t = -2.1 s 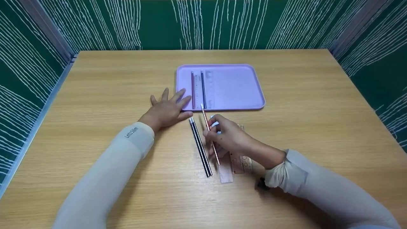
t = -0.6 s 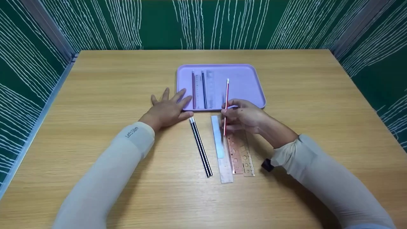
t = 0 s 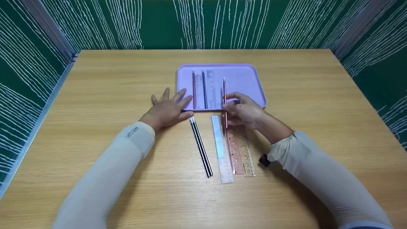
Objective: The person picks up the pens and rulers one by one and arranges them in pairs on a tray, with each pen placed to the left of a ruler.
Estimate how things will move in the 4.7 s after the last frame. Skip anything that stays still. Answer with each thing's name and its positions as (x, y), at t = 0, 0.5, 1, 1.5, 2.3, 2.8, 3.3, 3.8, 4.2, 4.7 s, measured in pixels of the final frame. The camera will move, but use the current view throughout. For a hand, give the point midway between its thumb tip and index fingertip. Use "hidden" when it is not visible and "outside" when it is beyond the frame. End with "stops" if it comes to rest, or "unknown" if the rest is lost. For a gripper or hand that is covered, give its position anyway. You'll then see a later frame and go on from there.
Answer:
red striped pencil: (225, 103) (225, 95) (227, 89) (225, 84) (220, 86) (219, 87) (218, 90) stops
right hand: (231, 101) (231, 93) (233, 88) (231, 83) (226, 87) (225, 90) (225, 93) (226, 93) (230, 92) (235, 105)

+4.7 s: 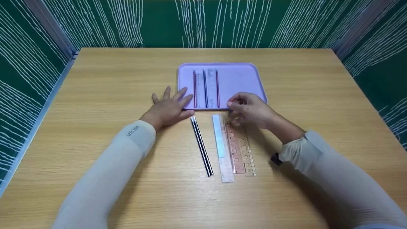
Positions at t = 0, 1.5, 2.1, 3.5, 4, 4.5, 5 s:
right hand: (236, 104) (251, 126) (250, 138) (250, 142) (250, 137) (250, 130) (252, 126)

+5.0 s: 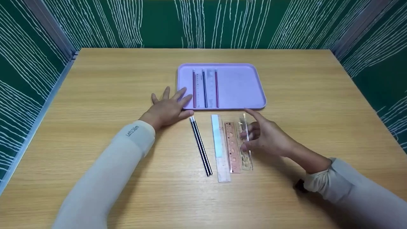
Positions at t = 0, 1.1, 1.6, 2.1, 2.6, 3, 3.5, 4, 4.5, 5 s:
clear stencil ruler: (245, 142) (245, 133) (246, 128) (243, 122) (238, 116) (235, 110) (232, 104) (231, 96) (228, 92) (227, 88)
right hand: (251, 126) (249, 122) (249, 118) (249, 113) (246, 107) (244, 102) (241, 95) (239, 88) (236, 83) (237, 80)

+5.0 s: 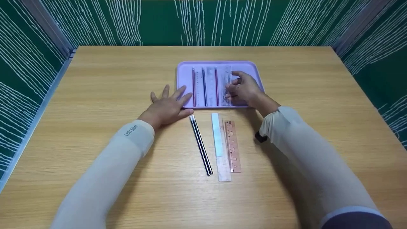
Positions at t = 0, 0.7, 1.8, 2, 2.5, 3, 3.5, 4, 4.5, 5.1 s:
right hand: (237, 78) (233, 80) (232, 85) (233, 86) (235, 86) (230, 87) (225, 95) (218, 107) (213, 116) (207, 128)

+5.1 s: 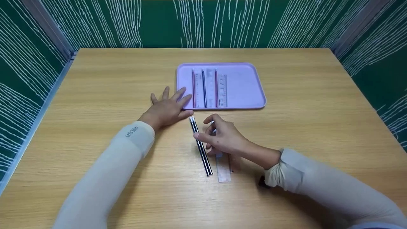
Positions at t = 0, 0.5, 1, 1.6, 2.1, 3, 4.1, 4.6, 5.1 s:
black striped pencil: (202, 146) (202, 146) (205, 146) (206, 145) (207, 143) (213, 130) (224, 112) (232, 104) (237, 95)
right hand: (207, 129) (207, 138) (210, 140) (211, 139) (212, 140) (218, 129) (231, 120) (238, 109) (244, 102)

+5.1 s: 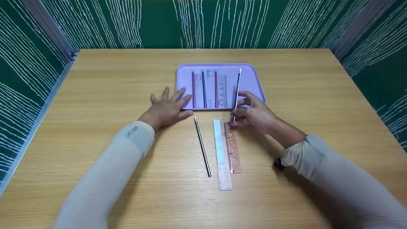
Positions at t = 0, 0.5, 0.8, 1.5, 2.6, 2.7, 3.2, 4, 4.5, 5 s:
black striped pencil: (237, 95) (238, 90) (238, 87) (235, 83) (229, 88) stops
right hand: (243, 102) (245, 95) (244, 92) (243, 87) (238, 93) (238, 94) (238, 93) (238, 95) (236, 106) (234, 118)

